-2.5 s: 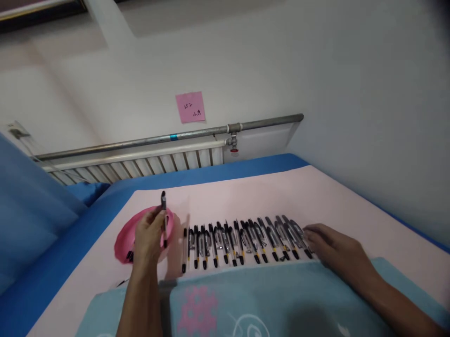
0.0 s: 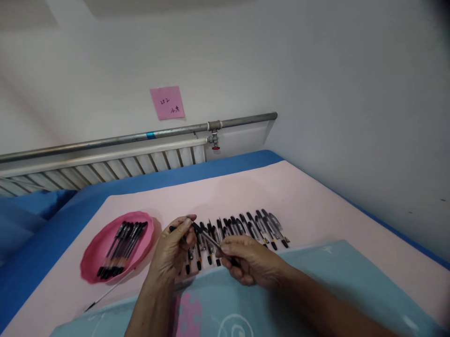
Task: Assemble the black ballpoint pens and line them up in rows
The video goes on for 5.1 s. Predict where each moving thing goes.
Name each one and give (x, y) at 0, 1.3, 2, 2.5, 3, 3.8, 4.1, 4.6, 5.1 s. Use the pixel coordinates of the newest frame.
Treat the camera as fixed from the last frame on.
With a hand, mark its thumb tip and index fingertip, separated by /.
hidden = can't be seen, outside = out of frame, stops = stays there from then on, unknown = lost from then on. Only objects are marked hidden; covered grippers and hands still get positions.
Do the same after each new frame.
black pen with clear barrel: (214, 243) (218, 244) (275, 206) (281, 225) (284, 228) stops
thin black ink refill: hidden hidden (182, 229) (200, 238) (222, 250) (265, 244) (290, 220) (286, 226) (286, 226)
clear and black pen cap: (174, 229) (175, 229) (158, 233) (175, 234) (190, 237) (193, 238) (200, 239) (205, 241) (213, 243)
left hand: (191, 220)/(194, 217) (175, 215)/(175, 215) (163, 217)/(163, 216) (184, 221)/(185, 218) (200, 225)/(201, 223) (210, 227)/(208, 225) (215, 232)/(214, 227) (223, 236)/(220, 232) (232, 241)/(228, 239)
right hand: (221, 245)/(221, 252) (224, 245)/(227, 248) (279, 210)/(275, 211) (289, 227)/(284, 227) (286, 223)/(278, 223) (283, 252)/(277, 257) (302, 228)/(294, 227) (300, 232)/(291, 231) (295, 232)/(286, 227)

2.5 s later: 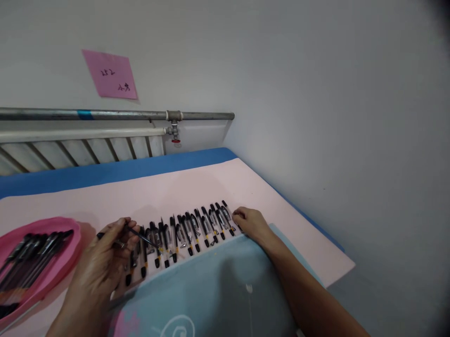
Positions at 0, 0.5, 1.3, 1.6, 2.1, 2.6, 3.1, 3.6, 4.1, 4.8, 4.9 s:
thin black ink refill: (146, 240) (170, 249) (213, 236) (237, 210) (233, 216) (233, 216) hidden hidden hidden hidden hidden
clear and black pen cap: (110, 240) (130, 241) (133, 242) (143, 242) (149, 243) (158, 244) (183, 256) (177, 249) (184, 249) (233, 213) (241, 209)
left hand: (125, 222)/(127, 219) (145, 225)/(146, 223) (156, 226)/(154, 224) (163, 231)/(162, 226) (171, 234)/(169, 229) (180, 238)/(177, 237) (203, 252)/(197, 259) (190, 243)/(191, 242) (190, 241)/(202, 237) (178, 234)/(185, 223) (171, 231)/(180, 222)
right hand: (236, 216)/(232, 217) (233, 213)/(227, 214) (227, 241)/(222, 246) (245, 216)/(240, 215) (244, 220)/(238, 220) (240, 220)/(234, 217) (206, 267)/(202, 261) (246, 223)/(243, 224) (225, 251)/(216, 248) (235, 221)/(233, 219) (242, 213)/(240, 212)

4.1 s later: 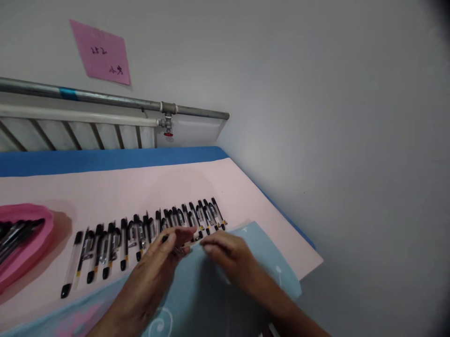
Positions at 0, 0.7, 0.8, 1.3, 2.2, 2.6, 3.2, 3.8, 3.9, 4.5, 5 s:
clear and black pen cap: (169, 241) (220, 209) (228, 206) (223, 212) hidden hidden hidden hidden hidden hidden hidden
black pen with clear barrel: hidden hidden hidden hidden hidden hidden (134, 224) (143, 238) (143, 239) (140, 243) (139, 240)
left hand: (175, 233)/(187, 230) (163, 226)/(172, 216) (157, 223)/(167, 215) (152, 222)/(162, 218) (28, 241)/(17, 242) (16, 231)/(11, 235) (125, 217)/(131, 211) (102, 214)/(114, 206) (110, 215)/(123, 209) (109, 214)/(119, 210) (110, 214)/(119, 210)
right hand: (209, 244)/(201, 242) (222, 217)/(220, 215) (229, 210)/(227, 209) (227, 211)/(225, 214) (175, 210)/(171, 211) (171, 218)/(166, 220) (145, 243)/(140, 249) (153, 243)/(146, 251) (153, 243)/(146, 252) (146, 244)/(147, 254) (147, 243)/(147, 239)

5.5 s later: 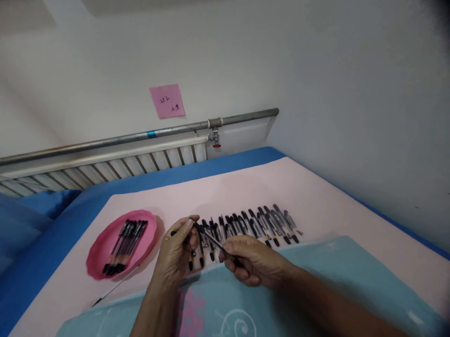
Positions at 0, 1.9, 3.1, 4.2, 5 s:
black pen with clear barrel: (217, 244) (291, 217) (292, 218) (239, 256) (246, 246)
thin black ink refill: hidden (211, 238) (233, 251) hidden (232, 251)
clear and black pen cap: (174, 233) (182, 237) (197, 242) (207, 244) hidden
left hand: (193, 220)/(197, 216) (197, 223)/(195, 221) (214, 231)/(212, 228) (225, 236)/(227, 235) (225, 235)/(227, 235)
right hand: (222, 244)/(222, 255) (299, 219)/(296, 222) (305, 222)/(302, 223) (249, 265)/(249, 266) (254, 255)/(253, 257)

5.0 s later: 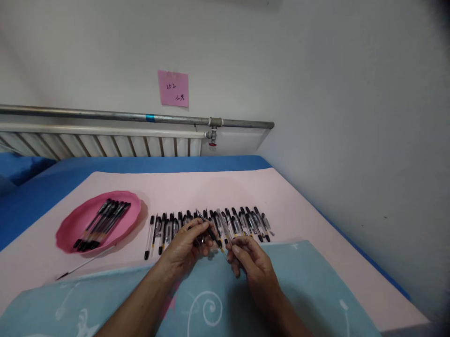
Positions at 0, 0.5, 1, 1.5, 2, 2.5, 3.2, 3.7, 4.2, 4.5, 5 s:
black pen with clear barrel: (227, 236) (229, 239) (228, 237) (224, 239) (232, 249) (259, 250) (257, 265) (253, 265) (252, 265) (253, 266) (248, 264)
thin black ink refill: (214, 238) (210, 242) (211, 242) (208, 244) (206, 235) (215, 243) (229, 255) (229, 259) (231, 261) (227, 258) (231, 264)
small black pen end plug: hidden hidden (213, 268) (218, 292) (218, 292) (247, 316) (235, 265) (229, 238) (230, 239) (231, 241) (233, 242)
left hand: (210, 223)/(212, 224) (211, 226)/(214, 234) (213, 244)/(213, 244) (206, 227)/(206, 225) (202, 224)/(203, 221) (254, 328)/(250, 332) (227, 230)/(216, 231) (229, 235)/(220, 238) (229, 237)/(223, 239) (232, 239)/(226, 239) (236, 243)/(227, 250)
right hand: (233, 243)/(232, 246) (235, 247)/(234, 251) (235, 248)/(234, 251) (234, 251)/(234, 253) (241, 254)/(240, 257) (267, 258)/(267, 259) (276, 283)/(272, 286) (270, 283)/(265, 285) (266, 283)/(261, 284) (267, 283)/(263, 284) (254, 278)/(253, 286)

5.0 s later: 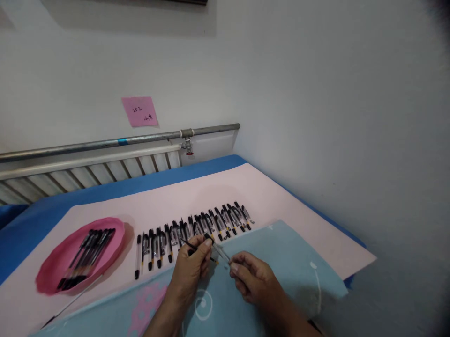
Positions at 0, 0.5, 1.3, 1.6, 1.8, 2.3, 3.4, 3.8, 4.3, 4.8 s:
black pen with clear barrel: (222, 253) (251, 224) (251, 214) (248, 214) stops
thin black ink refill: (210, 257) (210, 247) (214, 236) (214, 237) (216, 239) (220, 238) (247, 210) hidden hidden hidden
clear and black pen cap: hidden (189, 249) (196, 236) (197, 238) (199, 239) (202, 238) (205, 244) (209, 247) (205, 244) (205, 241)
small black pen end plug: (209, 238) (242, 210) (243, 203) stops
left hand: (210, 238)/(206, 246) (205, 240)/(207, 233) (212, 227)/(210, 226) (214, 228)/(211, 229) (216, 228)/(216, 231) (218, 228)/(219, 231) (206, 226)/(212, 223) (210, 229)/(215, 223) (209, 224)/(215, 224) (208, 227)/(213, 225)
right hand: (231, 264)/(232, 271) (260, 235)/(261, 241) (258, 214)/(255, 216) (255, 214)/(252, 217) (256, 214)/(252, 218) (230, 243)/(226, 249) (252, 214)/(247, 216) (216, 242)/(212, 244) (263, 215)/(264, 220) (263, 215)/(262, 221)

